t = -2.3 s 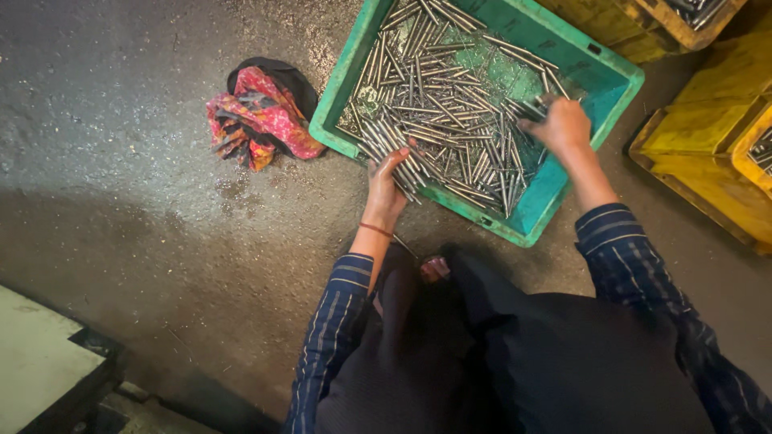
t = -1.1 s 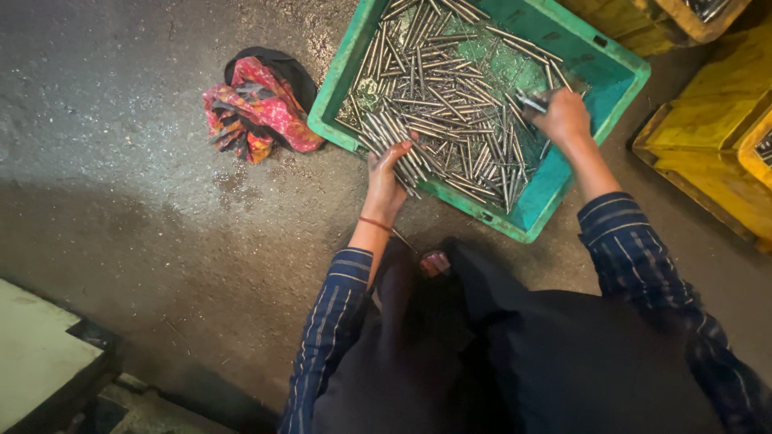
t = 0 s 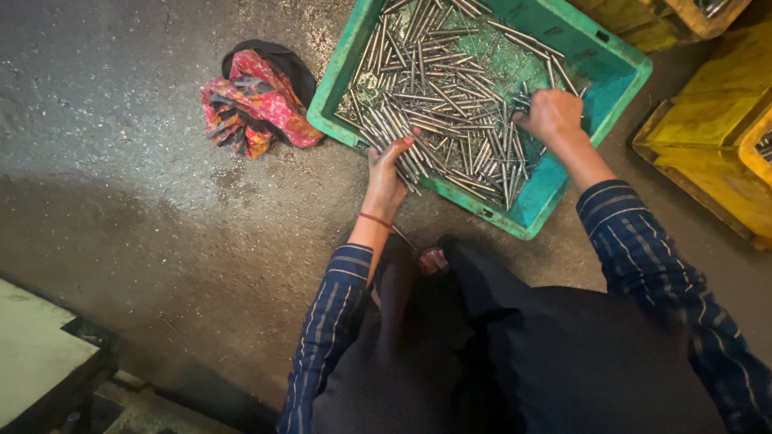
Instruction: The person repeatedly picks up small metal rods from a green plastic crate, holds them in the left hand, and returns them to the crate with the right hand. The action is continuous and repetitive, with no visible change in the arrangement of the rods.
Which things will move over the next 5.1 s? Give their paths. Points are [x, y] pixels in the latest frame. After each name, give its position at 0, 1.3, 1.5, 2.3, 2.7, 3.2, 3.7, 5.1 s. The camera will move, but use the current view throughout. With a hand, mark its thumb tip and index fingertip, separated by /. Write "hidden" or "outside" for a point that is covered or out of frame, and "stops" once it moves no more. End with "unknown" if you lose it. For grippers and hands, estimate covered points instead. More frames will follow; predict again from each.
bundle of metal rods: [396, 143] [398, 141] [400, 140] [417, 108] [426, 120] outside hidden hidden
handful of metal rods: [523, 102] [467, 158] [465, 159] hidden hidden hidden hidden hidden
left hand: [409, 140]/[406, 128] [408, 138]/[405, 126] [410, 136]/[409, 124] [440, 116]/[416, 109] [449, 130]/[404, 116] outside/[739, 63] [705, 53]/[659, 41] [392, 124]/[403, 119]
right hand: [508, 118]/[537, 113] [448, 155]/[446, 161] [449, 152]/[446, 154] [438, 103]/[428, 107] [453, 112]/[438, 104] [767, 94]/[732, 61] outside [488, 132]/[495, 129]

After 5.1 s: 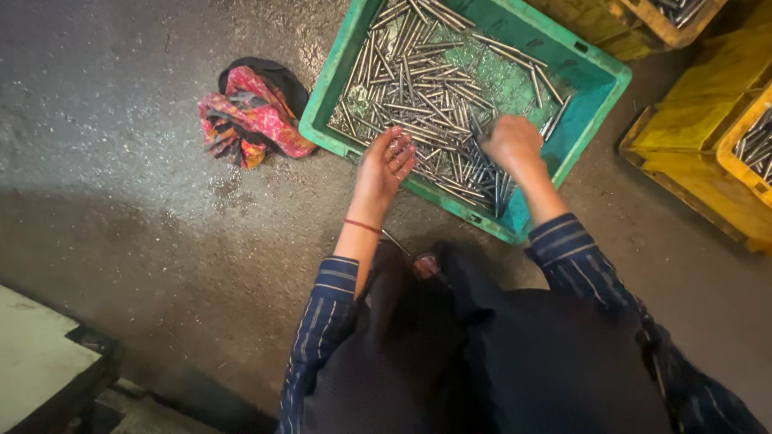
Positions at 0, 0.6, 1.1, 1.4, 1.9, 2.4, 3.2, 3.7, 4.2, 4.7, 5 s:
left hand: [386, 134]/[397, 129] [391, 130]/[395, 133] [377, 129]/[381, 136] [390, 130]/[392, 135] [383, 133]/[385, 135] [376, 135]/[387, 137] [392, 141]/[393, 135] [408, 147]/[409, 137] [400, 145]/[401, 137] [396, 140]/[397, 135] [391, 135]/[392, 132]
right hand: [480, 140]/[488, 137] [431, 111]/[440, 105] [446, 124]/[451, 124] [419, 117]/[423, 116] [417, 134]/[418, 133] [500, 62]/[503, 44] [483, 100]/[483, 90] [459, 104]/[460, 100] [516, 89]/[521, 89] [442, 137]/[436, 129] [424, 162]/[422, 152]

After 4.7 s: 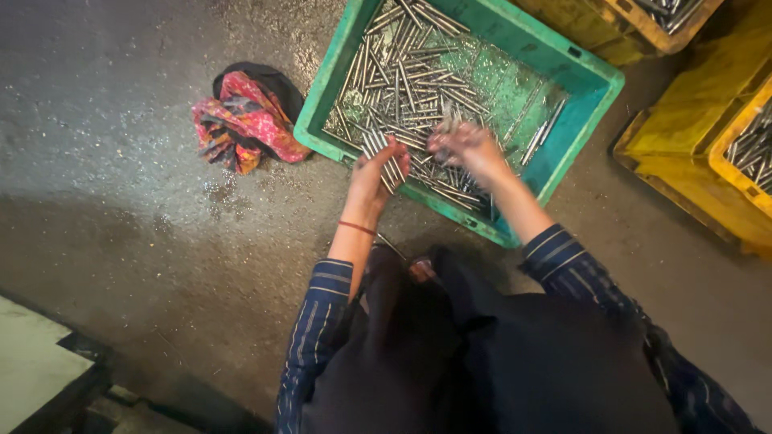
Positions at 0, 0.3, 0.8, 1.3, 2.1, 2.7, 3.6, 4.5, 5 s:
bundle of metal rods: [384, 159] [381, 156] [378, 157] [275, 161] [366, 161] [361, 165] [376, 145] [372, 144] [379, 150]
left hand: [393, 143]/[394, 139] [388, 138]/[388, 135] [374, 133]/[379, 144] [262, 140]/[276, 148] [368, 142]/[370, 143] [362, 145]/[363, 145] [388, 135]/[387, 131] [382, 132]/[383, 131] [388, 138]/[386, 136]
right hand: [439, 140]/[432, 133] [420, 166]/[419, 155] [522, 149]/[506, 139] [560, 119]/[560, 103] [427, 92]/[402, 68] [392, 79]/[379, 68] [447, 59]/[442, 47] [420, 72]/[415, 63] [424, 39]/[438, 24]

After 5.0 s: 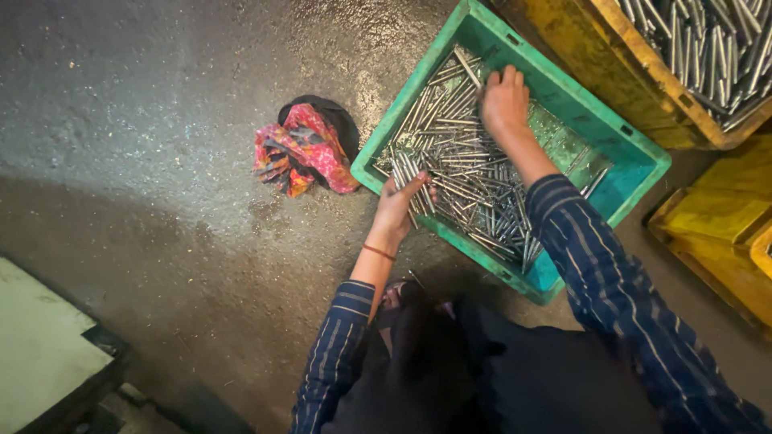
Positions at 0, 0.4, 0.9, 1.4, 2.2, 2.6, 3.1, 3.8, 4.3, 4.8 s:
bundle of metal rods: [413, 184] [408, 179] [397, 172] [393, 169] [394, 172] stops
handful of metal rods: hidden hidden hidden hidden hidden hidden [561, 179] [569, 168] [497, 159] [527, 156]
left hand: [423, 175]/[421, 172] [418, 169]/[419, 168] [407, 163]/[408, 162] [405, 157]/[402, 158] [406, 158]/[405, 158] [406, 160]/[404, 159] [408, 161]/[407, 160] [408, 160]/[408, 159] [405, 162]/[404, 161] [410, 162]/[413, 164]
right hand: [472, 88]/[487, 76] [482, 123]/[485, 130] [577, 163]/[579, 151] [545, 168]/[560, 165] [536, 177]/[551, 166] [519, 175]/[538, 176] [547, 170]/[557, 171] [564, 145]/[564, 144] [480, 172]/[496, 151] [514, 142]/[504, 143]

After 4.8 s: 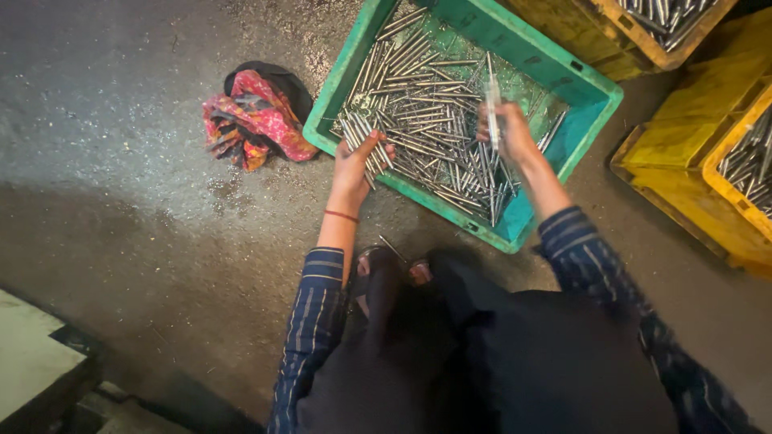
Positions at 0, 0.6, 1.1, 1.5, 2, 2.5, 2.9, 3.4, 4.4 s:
bundle of metal rods: [364, 145] [369, 145] [389, 143] [368, 150] [371, 155] [376, 152] [374, 147] [381, 152] [368, 146]
handful of metal rods: [492, 113] [455, 177] [448, 116] hidden hidden hidden hidden hidden hidden
handful of metal rods: hidden hidden hidden hidden hidden [464, 29] [432, 153] [400, 66] [491, 114]
left hand: [375, 131]/[379, 133] [376, 131]/[378, 131] [390, 133]/[394, 131] [371, 135]/[380, 133] [389, 146]/[383, 143] [398, 143]/[390, 136] [393, 139]/[388, 136] [403, 144]/[396, 138] [388, 136]/[384, 133]
right hand: [477, 99]/[468, 103] [447, 173]/[439, 168] [453, 138]/[457, 124] [397, 163]/[379, 134] [422, 62]/[401, 46] [449, 31]/[447, 33] [422, 149]/[415, 145] [405, 65]/[389, 62] [503, 87]/[492, 94]

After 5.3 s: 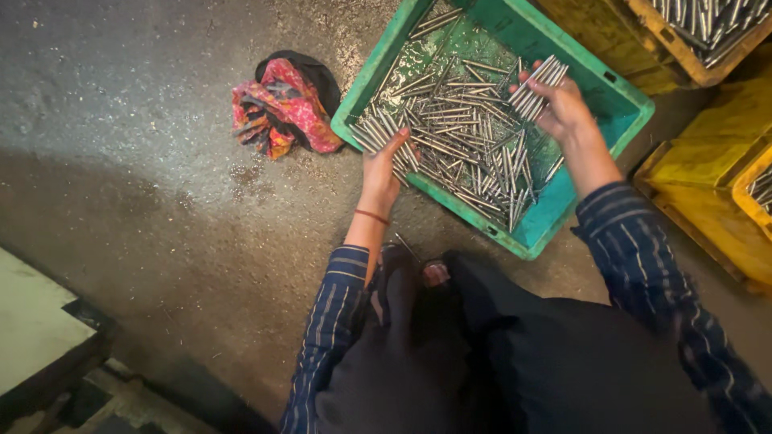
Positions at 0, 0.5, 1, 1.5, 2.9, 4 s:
bundle of metal rods: [386, 141] [449, 146] [465, 146] [664, 168] hidden hidden
left hand: [406, 132]/[400, 129] [460, 171]/[441, 145] [472, 160]/[465, 121] [458, 151]/[447, 130] [440, 143]/[439, 130] [421, 126]/[421, 143]
right hand: [526, 76]/[529, 57] [460, 132]/[448, 140] [487, 133]/[461, 129] [708, 150]/[704, 138] [494, 133]/[504, 119] [526, 143]/[531, 133]

